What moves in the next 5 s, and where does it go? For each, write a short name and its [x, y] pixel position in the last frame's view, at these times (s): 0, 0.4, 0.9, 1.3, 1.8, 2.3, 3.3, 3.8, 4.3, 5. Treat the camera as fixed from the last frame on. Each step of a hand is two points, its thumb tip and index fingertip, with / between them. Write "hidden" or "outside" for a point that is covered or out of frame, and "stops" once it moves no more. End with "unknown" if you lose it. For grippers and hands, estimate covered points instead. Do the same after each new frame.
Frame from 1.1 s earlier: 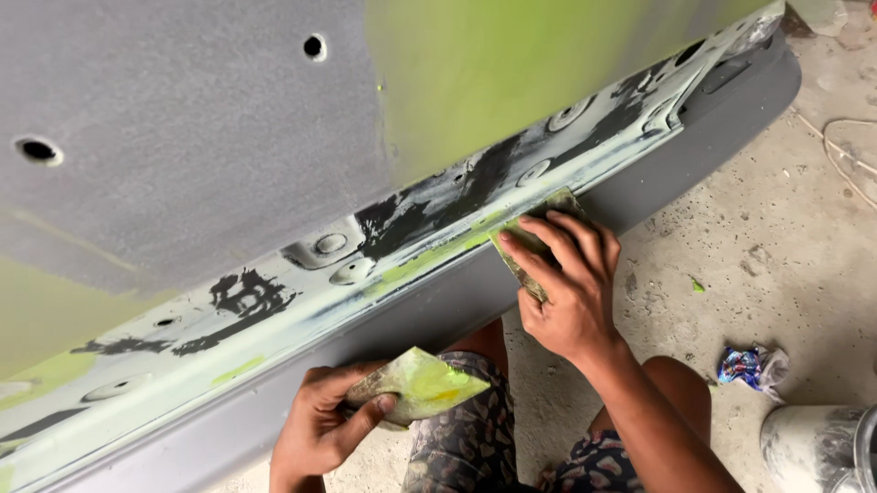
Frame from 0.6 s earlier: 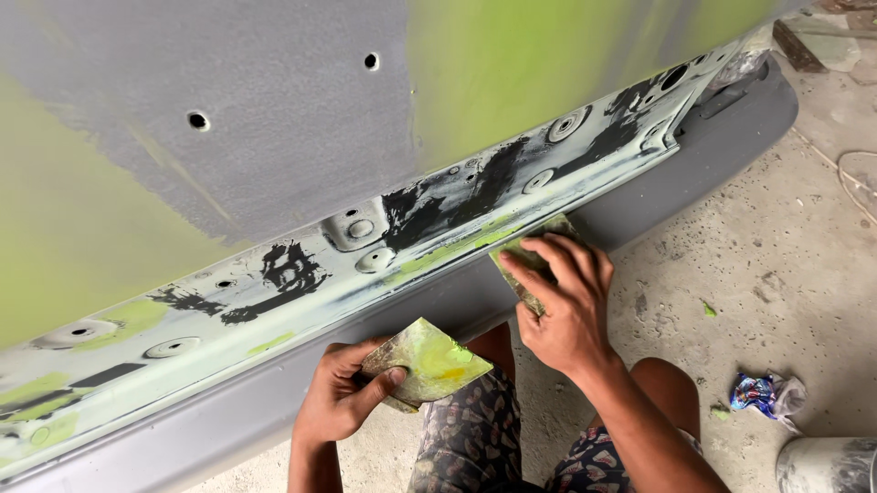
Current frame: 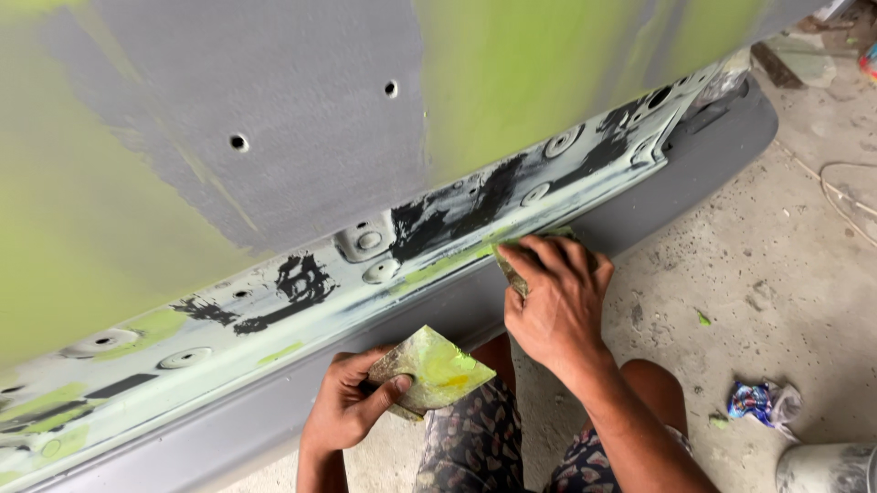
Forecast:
left hand: [407, 378]/[419, 364] [402, 382]/[410, 373] [399, 381]/[405, 378] [398, 382]/[408, 371] [399, 380]/[405, 374] [402, 374]/[402, 375] [402, 372]/[408, 367] [399, 374]/[400, 361] [397, 372]/[399, 366] [397, 374]/[401, 358]
right hand: [512, 292]/[503, 245] [500, 298]/[486, 254] [521, 301]/[499, 255] [516, 293]/[501, 259] [500, 306]/[482, 264] [550, 276]/[526, 227] [586, 246]/[560, 203] [596, 240]/[567, 195] [596, 238]/[584, 194] [598, 234]/[580, 192]

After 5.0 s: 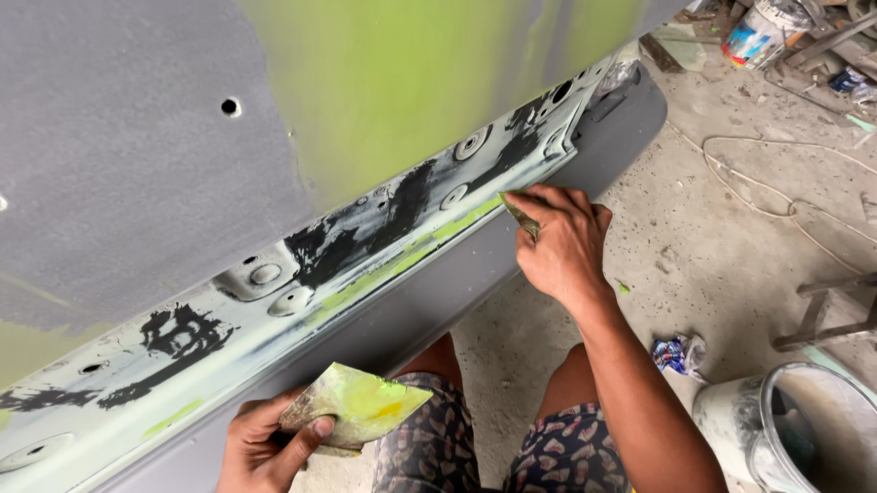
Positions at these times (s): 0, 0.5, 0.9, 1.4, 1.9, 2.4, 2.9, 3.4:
left hand: [332, 422]/[335, 401] [338, 424]/[343, 409] [336, 427]/[345, 408] [355, 416]/[363, 397] [459, 421]/[462, 391] [467, 422]/[471, 395] [479, 402]/[467, 367] [443, 338]/[439, 317]
right hand: [528, 236]/[505, 195] [490, 255]/[472, 214] [467, 279]/[443, 233] [479, 305]/[445, 285] [566, 414]/[525, 393] [593, 377]/[575, 334] [556, 414]/[529, 376] [588, 221]/[569, 181]

